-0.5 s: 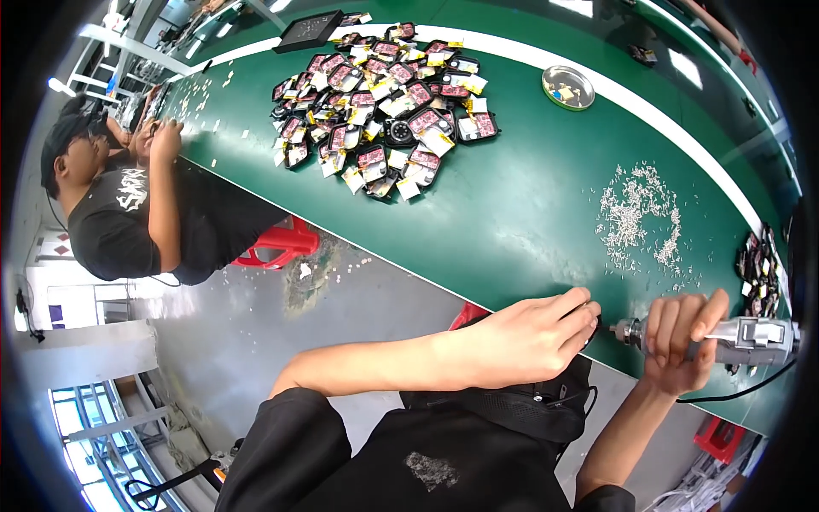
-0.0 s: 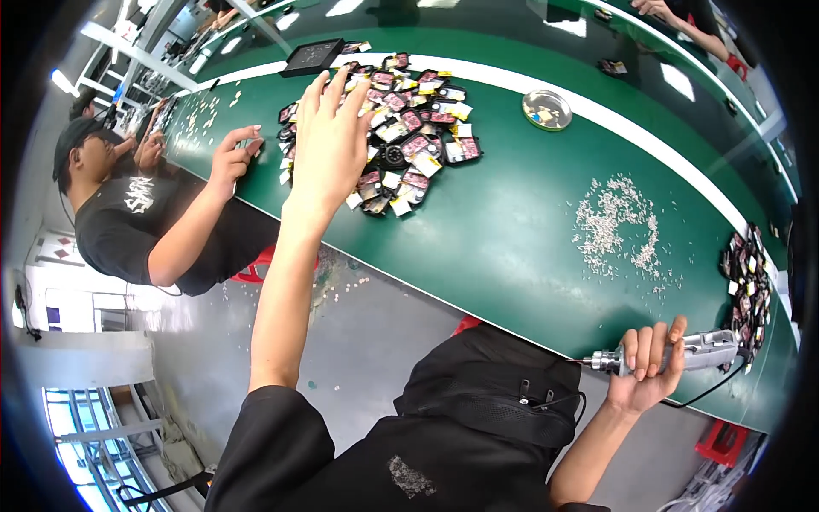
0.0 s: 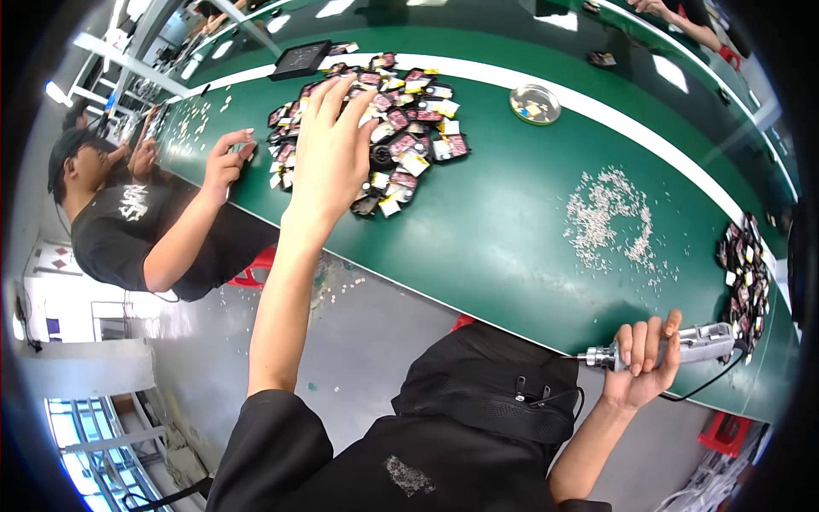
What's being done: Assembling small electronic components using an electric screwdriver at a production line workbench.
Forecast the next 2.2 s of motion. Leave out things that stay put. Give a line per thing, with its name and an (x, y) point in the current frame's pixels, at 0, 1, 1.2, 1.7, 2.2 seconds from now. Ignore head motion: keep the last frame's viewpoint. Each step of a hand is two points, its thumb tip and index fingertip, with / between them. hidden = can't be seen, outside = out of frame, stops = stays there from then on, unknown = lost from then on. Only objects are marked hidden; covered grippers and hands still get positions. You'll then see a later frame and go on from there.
silver electric screwdriver: (665, 347) (667, 349) (669, 355) (688, 372) (684, 369)
left hand: (370, 124)/(375, 96) (534, 194)/(530, 192) (558, 260)/(561, 260) (584, 321)/(575, 343) (587, 327)/(579, 348)
right hand: (679, 333)/(670, 332) (665, 339)/(656, 341) (673, 340)/(664, 342) (731, 365)/(724, 358) (729, 363)/(721, 354)

